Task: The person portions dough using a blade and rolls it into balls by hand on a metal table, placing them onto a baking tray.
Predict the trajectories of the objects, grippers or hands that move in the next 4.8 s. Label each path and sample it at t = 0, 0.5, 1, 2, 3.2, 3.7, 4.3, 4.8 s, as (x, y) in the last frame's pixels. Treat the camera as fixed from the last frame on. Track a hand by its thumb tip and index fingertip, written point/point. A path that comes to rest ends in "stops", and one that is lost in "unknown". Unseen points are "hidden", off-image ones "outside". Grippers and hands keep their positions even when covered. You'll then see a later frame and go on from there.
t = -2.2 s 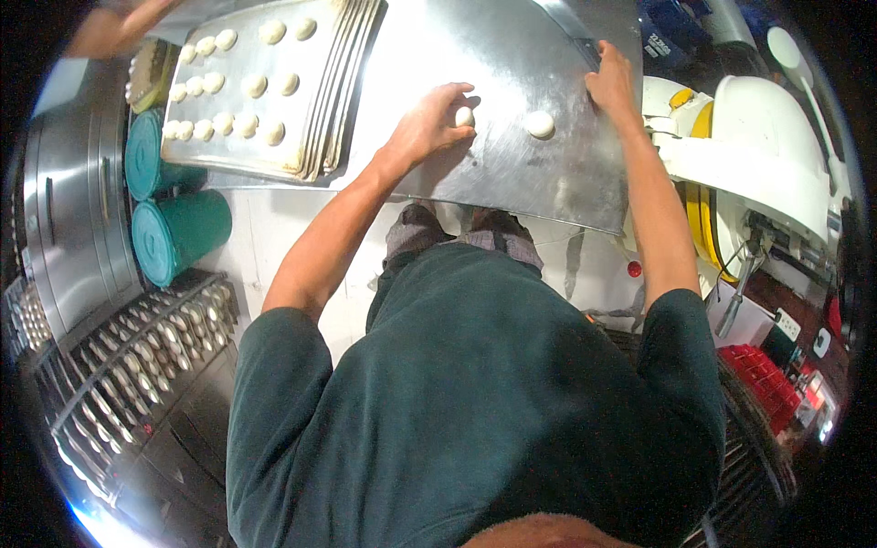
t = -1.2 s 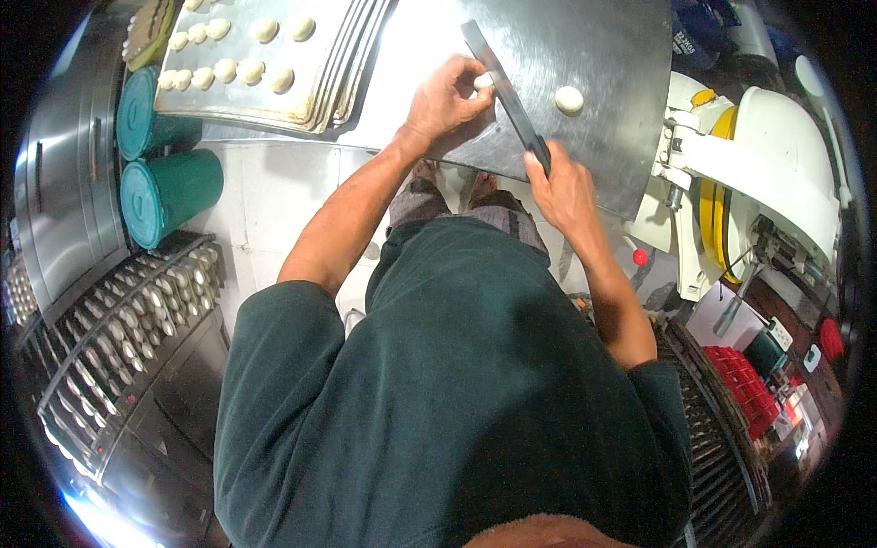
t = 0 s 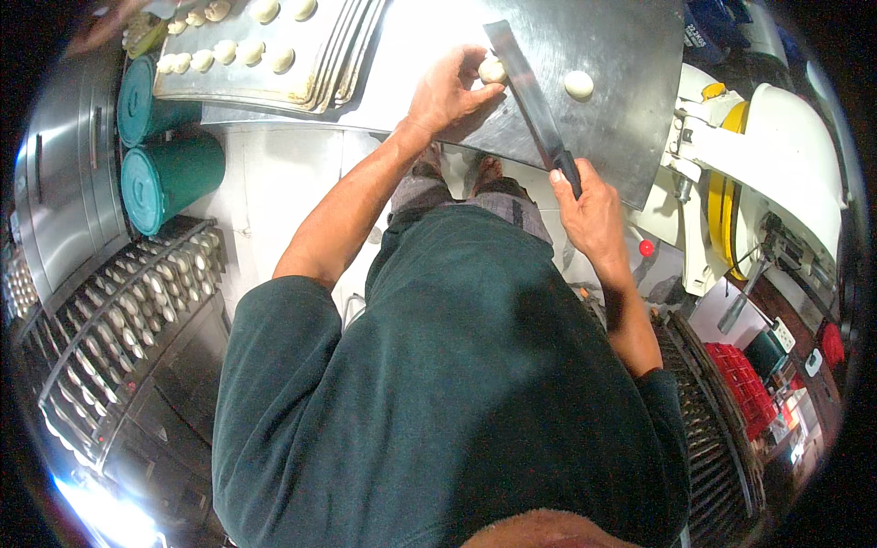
black-handled knife: (532, 107) (534, 96) (615, 128) (619, 119) (603, 51) (512, 10) (512, 10) hidden
round dough ball: (492, 71) (491, 70) (486, 76) (486, 76) (500, 67) (311, 60) (291, 71) (291, 71)
round dough ball: (578, 84) (578, 84) (574, 85) (582, 94) hidden (390, 45) (234, 130) (136, 230)
left hand: (500, 84)/(482, 52) (499, 85)/(484, 50) (570, 95)/(565, 75) (568, 102)/(569, 74) (501, 82)/(491, 41) (317, 73)/(295, 43) (320, 193)/(336, 138) (252, 336)/(247, 295)
right hand: (554, 173)/(565, 176) (555, 158)/(564, 160) (606, 177)/(613, 183) (598, 173)/(605, 178) (594, 112)/(610, 87) (418, 48)/(419, 16) (294, 52)/(289, 30) (269, 231)/(261, 223)

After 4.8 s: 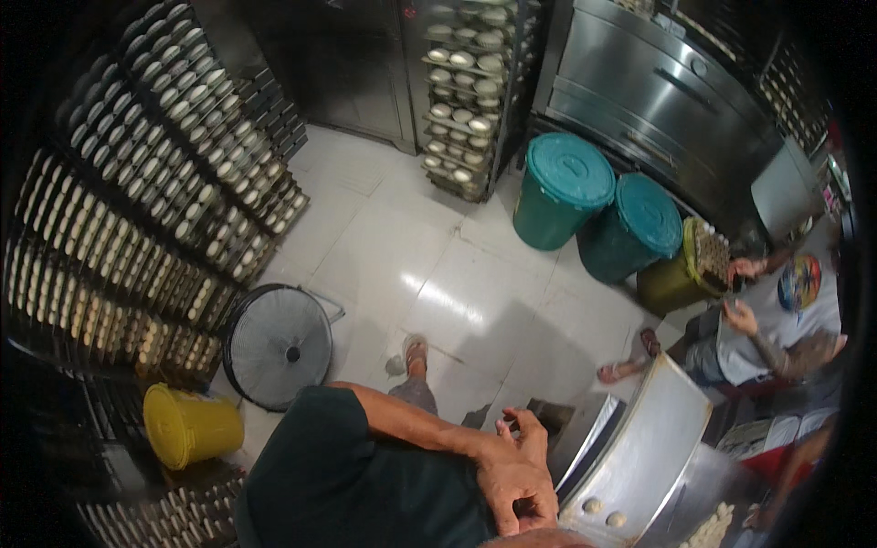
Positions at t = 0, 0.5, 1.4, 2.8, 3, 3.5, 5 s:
left hand: (490, 542)/(510, 528) (407, 248)/(428, 246) (382, 59)/(397, 67) (352, 24)/(371, 29) (349, 27)/(366, 36) (313, 34)/(337, 45) (385, 213)/(393, 221)
right hand: (498, 423)/(506, 411) (510, 378)/(516, 383) (423, 140)/(427, 140) (394, 104)/(400, 109) (397, 113)/(403, 117) (368, 109)/(379, 117) (451, 299)/(457, 311)

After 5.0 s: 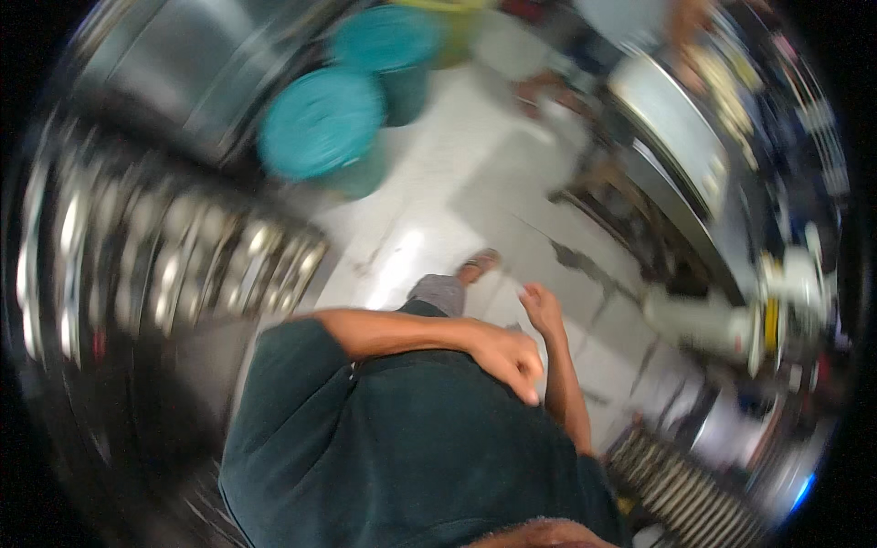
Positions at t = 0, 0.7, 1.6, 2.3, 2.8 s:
black-handled knife: hidden (769, 221) (747, 214) (726, 203) (726, 203)
small dough piece: hidden hidden (727, 130) (740, 203) hidden
left hand: (525, 400)/(513, 385) (697, 266)/(696, 256) (725, 148)/(727, 129) (742, 205)/(741, 200) (695, 217)/(693, 207)
right hand: (520, 296)/(526, 288) (578, 368)/(572, 371) (742, 246)/(747, 246) (743, 231)/(752, 231) (730, 265)/(732, 260)

